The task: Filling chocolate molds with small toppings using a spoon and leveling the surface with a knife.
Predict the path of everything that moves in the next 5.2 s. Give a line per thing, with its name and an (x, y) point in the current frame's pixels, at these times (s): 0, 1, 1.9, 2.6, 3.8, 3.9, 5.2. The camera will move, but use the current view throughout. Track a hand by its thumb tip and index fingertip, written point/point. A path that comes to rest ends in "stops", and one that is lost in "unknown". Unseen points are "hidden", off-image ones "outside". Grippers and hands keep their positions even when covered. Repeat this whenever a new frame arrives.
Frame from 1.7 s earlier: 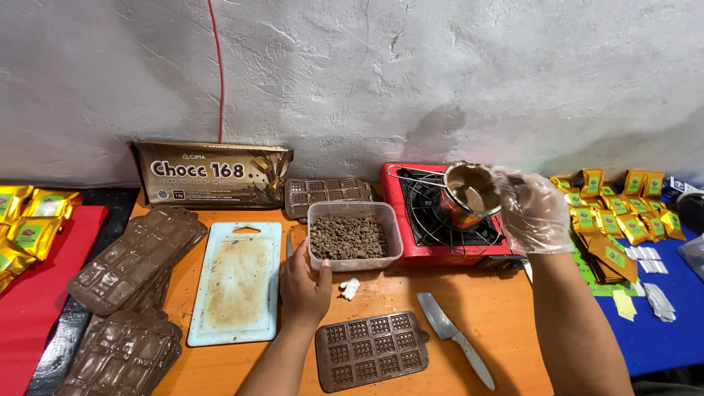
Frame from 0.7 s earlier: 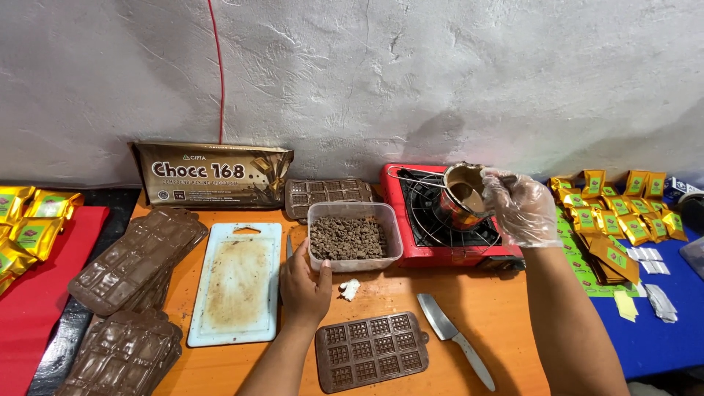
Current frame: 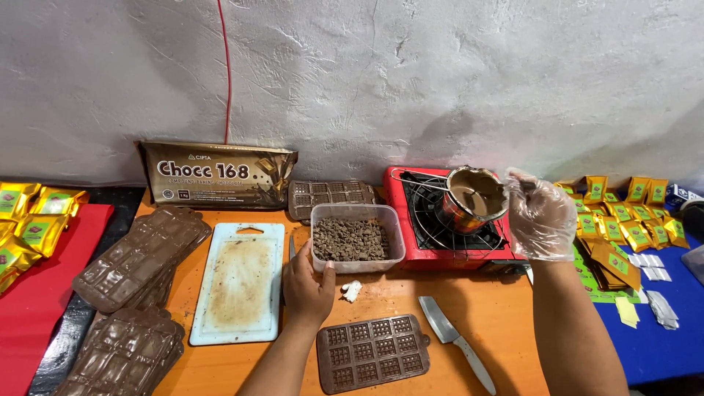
chocolate-coated metal spoon: (492, 198) (492, 202) (493, 200) (493, 196) (493, 207) (494, 209) (449, 277)
left hand: (329, 264)/(310, 241) (328, 264)/(311, 241) (328, 263)/(311, 241) (328, 264)/(312, 242) (328, 266)/(312, 240) (329, 267)/(312, 240) (315, 261)/(311, 270)
right hand: (512, 181)/(508, 174) (503, 186)/(497, 181) (508, 183)/(505, 177) (503, 187)/(501, 179) (530, 207)/(529, 215) (529, 217)/(525, 219) (494, 297)/(484, 289)

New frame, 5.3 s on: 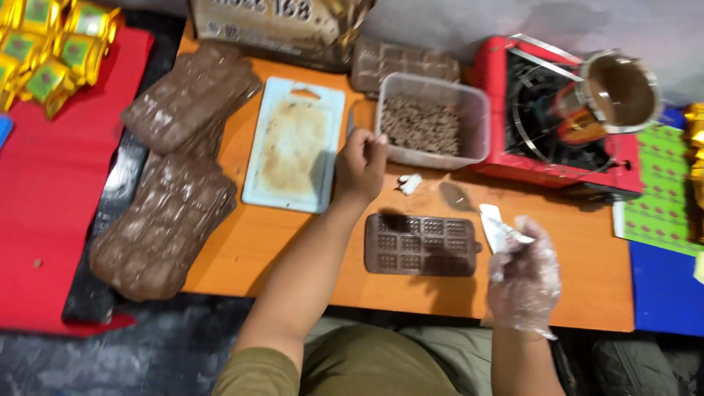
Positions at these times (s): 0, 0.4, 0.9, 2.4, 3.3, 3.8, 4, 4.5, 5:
chocolate-coated metal spoon: (482, 212) (431, 236) (436, 236) (432, 236) (438, 237) stops
left hand: (383, 138)/(374, 151) (384, 137)/(374, 155) (381, 135)/(376, 155) (369, 134)/(366, 155) (371, 135)/(368, 157) stops
right hand: (541, 234)/(528, 223) (470, 252)/(459, 237) (469, 254)/(465, 242) (466, 257)/(462, 245) (468, 258)/(466, 247) (469, 258)/(467, 246) (470, 259)/(468, 248) stops

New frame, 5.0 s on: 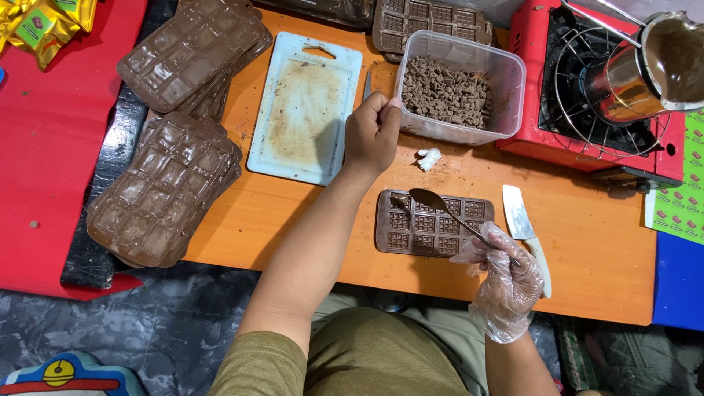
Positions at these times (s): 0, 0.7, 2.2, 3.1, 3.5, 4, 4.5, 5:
chocolate-coated metal spoon: (459, 220) (456, 219) (455, 219) (564, 202) (556, 216) (521, 221) outside outside
left hand: (394, 102)/(388, 127) (392, 101)/(387, 126) (394, 102)/(387, 126) (396, 102)/(381, 124) (395, 102)/(384, 125) (394, 103)/(388, 126) (397, 98)/(388, 125) (408, 104)/(394, 129)
right hand: (494, 245)/(491, 232) (489, 245)/(489, 232) (491, 246)/(489, 234) (615, 219)/(604, 213) (614, 233)/(594, 223) (564, 232)/(554, 226) outside outside

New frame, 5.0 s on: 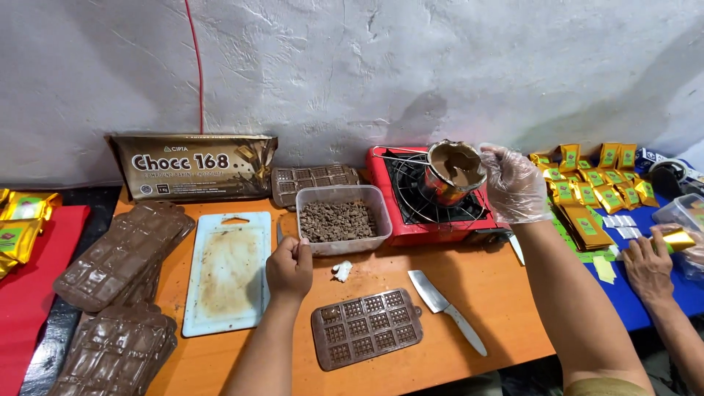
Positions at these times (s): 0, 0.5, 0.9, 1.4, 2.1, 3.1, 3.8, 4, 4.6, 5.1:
chocolate-coated metal spoon: (474, 165) (474, 169) (477, 168) (491, 167) (493, 163) (359, 320) (357, 320) (348, 325) stops
right hand: (484, 155)/(482, 151) (491, 159)/(490, 162) (514, 168)/(513, 171) (523, 176)/(520, 175) (533, 173)/(528, 175) (391, 335)/(384, 331) (395, 345)/(385, 333) (393, 350)/(378, 335) (387, 340)/(370, 330) (391, 345)/(369, 333)

